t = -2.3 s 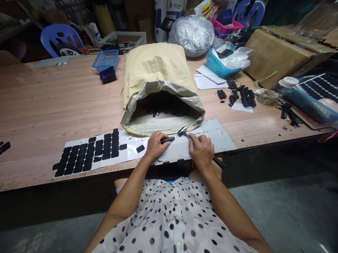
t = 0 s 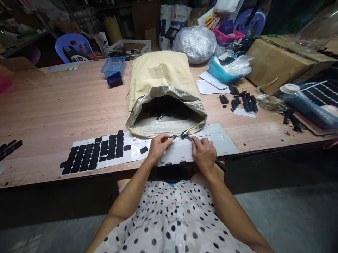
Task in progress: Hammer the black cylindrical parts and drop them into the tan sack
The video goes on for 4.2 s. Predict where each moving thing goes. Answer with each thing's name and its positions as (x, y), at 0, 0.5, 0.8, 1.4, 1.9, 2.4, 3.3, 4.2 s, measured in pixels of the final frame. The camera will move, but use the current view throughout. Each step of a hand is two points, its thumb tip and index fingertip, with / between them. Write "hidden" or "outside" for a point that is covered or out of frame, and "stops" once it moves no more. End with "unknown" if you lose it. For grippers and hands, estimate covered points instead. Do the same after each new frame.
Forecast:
small hammer with black handle: (191, 138) (189, 143) (187, 144) (192, 134) stops
black cylindrical part: (170, 139) (174, 141) (173, 142) (174, 141) (188, 181) hidden hidden hidden
black cylindrical part: (161, 117) (161, 117) (161, 117) (161, 117) (161, 117) (161, 117) (168, 138) (172, 141)
left hand: (173, 139)/(171, 139) (174, 144)/(175, 141) (174, 144)/(176, 141) (174, 143)/(175, 141) (186, 179)/(187, 178) (183, 185)/(185, 181) (166, 139)/(167, 137) (171, 142)/(172, 140)
right hand: (194, 142)/(192, 137) (191, 147)/(187, 141) (189, 148)/(184, 142) (194, 138)/(191, 134) stops

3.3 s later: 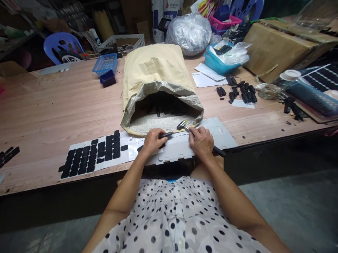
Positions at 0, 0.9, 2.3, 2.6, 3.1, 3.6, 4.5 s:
small hammer with black handle: (188, 130) (190, 131) (182, 139) (179, 142) (188, 129) stops
black cylindrical part: (166, 135) (170, 138) (170, 138) (169, 139) (170, 135) (180, 175) hidden
left hand: (163, 136)/(164, 134) (169, 139)/(171, 137) (170, 140)/(173, 138) (170, 140)/(173, 138) (166, 133)/(164, 142) (178, 169)/(175, 176) outside
right hand: (191, 133)/(188, 129) (193, 134)/(189, 129) (186, 144)/(179, 138) (184, 144)/(177, 139) (191, 132)/(187, 128) stops

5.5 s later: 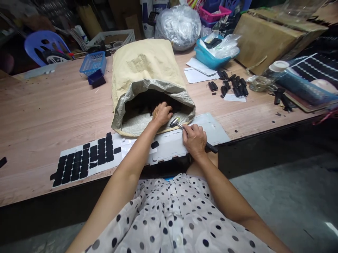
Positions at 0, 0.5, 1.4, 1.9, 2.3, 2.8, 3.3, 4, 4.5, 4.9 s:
small hammer with black handle: (181, 127) (182, 127) (183, 127) (183, 127) (183, 127) (183, 127) (184, 127) (184, 127) (185, 133) (180, 136)
black cylindrical part: hidden (169, 112) (166, 134) stops
left hand: (170, 113)/(171, 112) (169, 116)/(170, 111) (161, 138)/(165, 134) (162, 139)/(165, 133) (162, 137)/(164, 133) (164, 137)/(165, 133) (163, 135)/(165, 132) (167, 136)/(167, 133) stops
right hand: (184, 130)/(182, 126) (185, 130)/(183, 126) (186, 130)/(184, 126) (186, 130)/(184, 126) (186, 130)/(184, 126) (186, 130)/(184, 126) (186, 131)/(185, 126) (187, 130)/(185, 126) (186, 137)/(183, 133) (183, 139)/(175, 130)

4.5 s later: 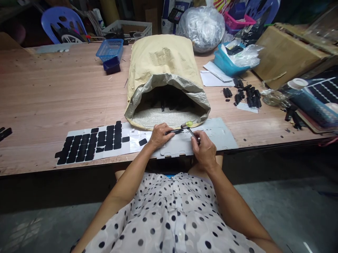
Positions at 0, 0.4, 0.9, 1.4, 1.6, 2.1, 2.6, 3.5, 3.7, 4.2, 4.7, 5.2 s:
small hammer with black handle: (193, 134) (188, 135) (184, 135) (192, 127) stops
black cylindrical part: (175, 131) (174, 131) (172, 132) (172, 125) (171, 126) (167, 129) (169, 134) (168, 138) (172, 142) hidden hidden hidden
black cylindrical part: (163, 107) (163, 107) (163, 107) (163, 107) (163, 107) (163, 107) (163, 107) (163, 107) (163, 107) (163, 107) (165, 112) (167, 117)
left hand: (173, 133)/(174, 132) (173, 134)/(176, 131) (173, 134)/(175, 132) (167, 123)/(168, 133) (167, 123)/(169, 133) (163, 126)/(167, 136) (167, 132)/(168, 140) (165, 137)/(168, 145) (172, 140)/(170, 151) (166, 169)/(166, 169) (167, 115)/(166, 119) (167, 121)/(166, 120)
right hand: (194, 137)/(191, 133) (191, 139)/(184, 129) (187, 138)/(180, 131) (196, 131)/(191, 124) stops

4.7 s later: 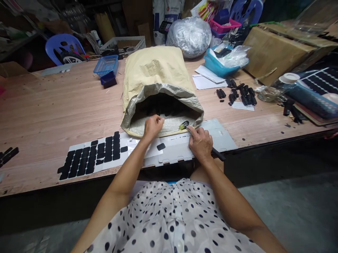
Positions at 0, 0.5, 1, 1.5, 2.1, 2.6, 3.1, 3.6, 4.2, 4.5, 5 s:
small hammer with black handle: (190, 131) (189, 130) (190, 130) (190, 130) (190, 139) (183, 141) (190, 129) (189, 130) stops
black cylindrical part: (161, 119) (164, 124) (173, 139) (173, 138) stops
left hand: (164, 121)/(163, 125) (164, 127)/(164, 126) (172, 141)/(173, 138) (173, 140)/(174, 137) (174, 139)/(177, 135) (174, 139)/(176, 138) (171, 140)/(174, 135) stops
right hand: (192, 135)/(188, 128) (191, 136)/(187, 127) (192, 135)/(188, 127) (193, 135)/(189, 127) (191, 142)/(184, 134) (187, 144)/(179, 136) (194, 132)/(188, 126) (192, 133)/(186, 128) stops

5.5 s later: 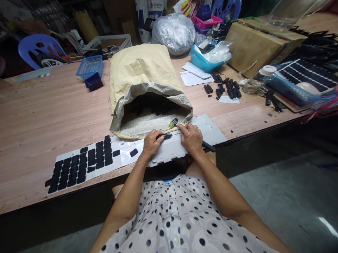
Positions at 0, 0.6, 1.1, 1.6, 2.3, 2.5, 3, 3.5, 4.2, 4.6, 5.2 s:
small hammer with black handle: (179, 127) (178, 128) (179, 127) (179, 128) (178, 127) (178, 127) (180, 127) (179, 138) (173, 142) (180, 126) (178, 126)
black cylindrical part: (164, 136) (162, 136) (174, 164) hidden hidden hidden hidden hidden hidden hidden hidden
black cylindrical part: hidden hidden hidden hidden hidden (163, 121) (166, 137) (166, 138) (165, 138) (165, 136) (160, 135)
left hand: (161, 137)/(165, 135) (159, 134)/(157, 142) (171, 159)/(170, 167) (171, 181)/(172, 176) (165, 116)/(165, 113) (161, 125)/(163, 124) (167, 139)/(167, 136) (167, 141)/(168, 138) (168, 141)/(169, 140) (164, 136)/(166, 139) (157, 133)/(162, 140)
right hand: (182, 131)/(177, 125) (181, 131)/(176, 126) (181, 131)/(177, 125) (182, 131)/(177, 125) (181, 131)/(177, 125) (181, 131)/(177, 125) (183, 130)/(179, 125) (182, 141)/(174, 134) (178, 145)/(169, 139) (183, 128)/(177, 124) (181, 130)/(177, 124)

